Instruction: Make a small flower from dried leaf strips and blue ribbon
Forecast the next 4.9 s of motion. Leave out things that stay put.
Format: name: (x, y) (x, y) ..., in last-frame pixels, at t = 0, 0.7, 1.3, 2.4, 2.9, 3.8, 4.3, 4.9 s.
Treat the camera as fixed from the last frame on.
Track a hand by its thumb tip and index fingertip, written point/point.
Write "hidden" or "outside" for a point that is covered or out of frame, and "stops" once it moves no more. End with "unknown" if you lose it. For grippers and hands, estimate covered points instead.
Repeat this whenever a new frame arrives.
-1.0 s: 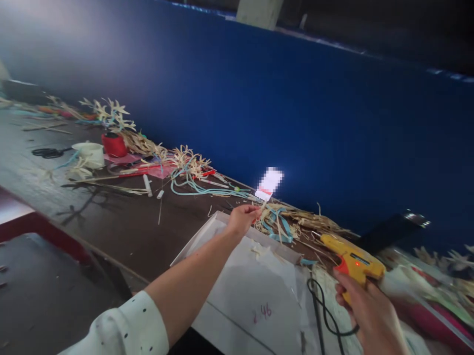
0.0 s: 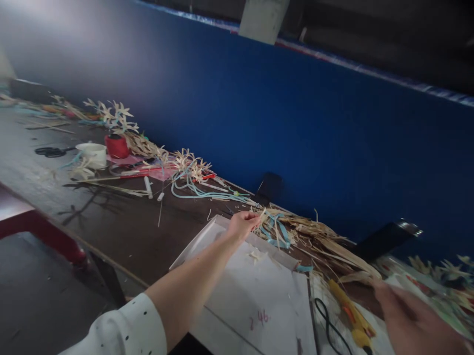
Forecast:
small dried-leaf flower: (262, 214) (263, 215) (263, 216) (268, 220) (268, 225) stops
left hand: (262, 217)/(260, 219) (264, 218)/(262, 222) (265, 216)/(262, 220) (270, 223)/(265, 224) (273, 227)/(268, 229) (272, 226)/(267, 227) (272, 228)/(263, 224) (269, 228)/(262, 226)

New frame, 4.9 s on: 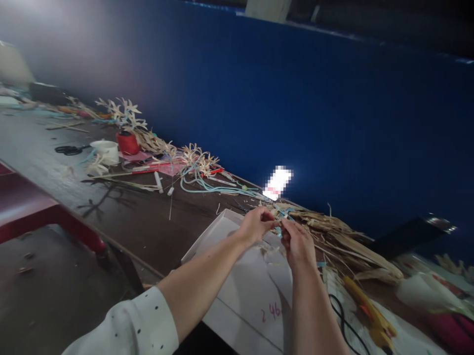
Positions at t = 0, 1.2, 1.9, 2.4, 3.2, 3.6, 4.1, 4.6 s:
left hand: (280, 223)/(272, 221) (280, 223)/(273, 221) (282, 222)/(279, 223) (278, 223)/(277, 223) (279, 224)/(279, 225) (284, 226)/(283, 226) (286, 225)/(285, 225) (285, 220)/(281, 222)
right hand: (283, 218)/(282, 222) (283, 219)/(282, 223) (283, 219)/(284, 225) (282, 219)/(282, 222) (288, 218)/(287, 216) (288, 219)/(288, 220) (288, 220)/(288, 221) (296, 216)/(293, 215)

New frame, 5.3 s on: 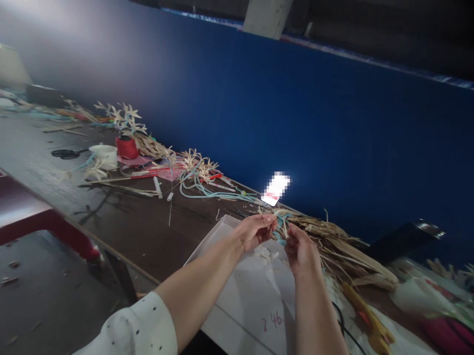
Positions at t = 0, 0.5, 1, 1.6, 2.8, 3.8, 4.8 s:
small dried-leaf flower: (276, 218) (270, 212) (268, 212) (270, 212) (274, 215) (280, 225) (280, 229)
small dried leaf strip: hidden hidden hidden (268, 259) (284, 233) hidden hidden
left hand: (274, 218)/(274, 219) (272, 214)/(269, 216) (271, 213)/(269, 217) (272, 213)/(270, 216) (277, 218)/(274, 222) (281, 224)/(277, 225) (282, 228)/(276, 227)
right hand: (291, 227)/(290, 224) (296, 225)/(296, 223) (288, 251)/(286, 250) (276, 259)/(272, 258) (286, 240)/(289, 239) (286, 226)/(286, 227) (285, 228)/(284, 228)

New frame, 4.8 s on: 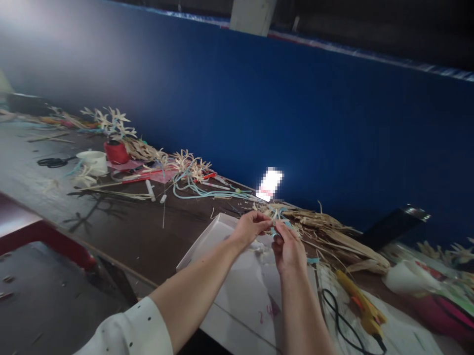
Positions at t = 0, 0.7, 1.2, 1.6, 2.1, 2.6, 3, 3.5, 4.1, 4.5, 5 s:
left hand: (274, 222)/(269, 221) (273, 220)/(271, 223) (274, 218)/(270, 223) (275, 223)/(271, 226) (272, 227)/(273, 226) (276, 220)/(272, 225) (278, 222)/(273, 225) (278, 224)/(273, 226) (278, 225)/(274, 227) stops
right hand: (277, 221)/(277, 222) (276, 222)/(277, 221) (277, 225)/(276, 219) (280, 225)/(281, 216) (279, 226)/(280, 223) (282, 223)/(283, 224) (282, 223)/(285, 225) (283, 223)/(284, 226) (282, 223)/(284, 226) (284, 223)/(284, 226) (286, 228)/(286, 231)

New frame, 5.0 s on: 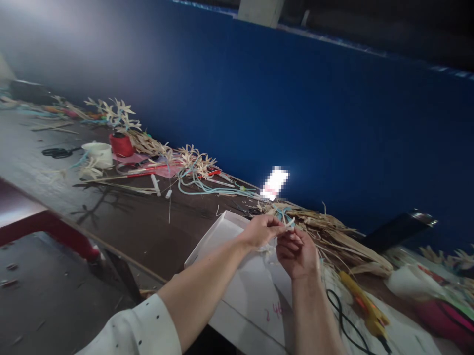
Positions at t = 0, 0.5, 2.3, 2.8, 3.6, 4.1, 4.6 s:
yellow hot glue gun: (365, 304) (365, 304) (364, 304) (429, 281) (309, 201) (309, 211) (289, 210)
small dried-leaf flower: (288, 226) (288, 226) (279, 221) (278, 218) (257, 198) stops
left hand: (288, 228)/(284, 230) (289, 228)/(283, 230) (282, 223)/(279, 227) (280, 220)/(277, 223) (256, 201)/(257, 202) stops
right hand: (294, 228)/(293, 232) (295, 226)/(294, 229) (361, 306)/(374, 325) (397, 298)/(403, 302) (290, 209)/(295, 201) (300, 217)/(294, 213) (282, 219)/(283, 230)

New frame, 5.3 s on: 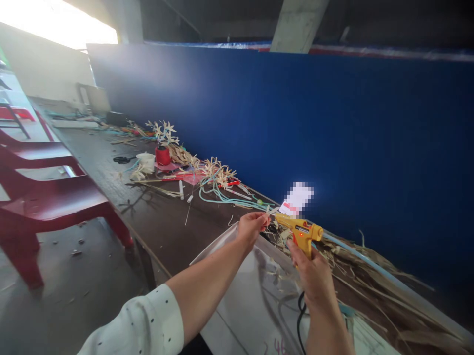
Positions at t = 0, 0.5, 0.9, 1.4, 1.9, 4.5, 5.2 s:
yellow hot glue gun: (301, 231) (301, 231) (301, 231) (302, 231) (303, 231) outside outside
small dried-leaf flower: (270, 212) (270, 212) (270, 212) (270, 213) (271, 213) (274, 216) (278, 222)
right hand: (291, 241)/(290, 244) (290, 241)/(291, 245) (291, 241)/(294, 247) (290, 241)/(291, 249) (290, 240)/(291, 249) outside (282, 224)/(282, 224)

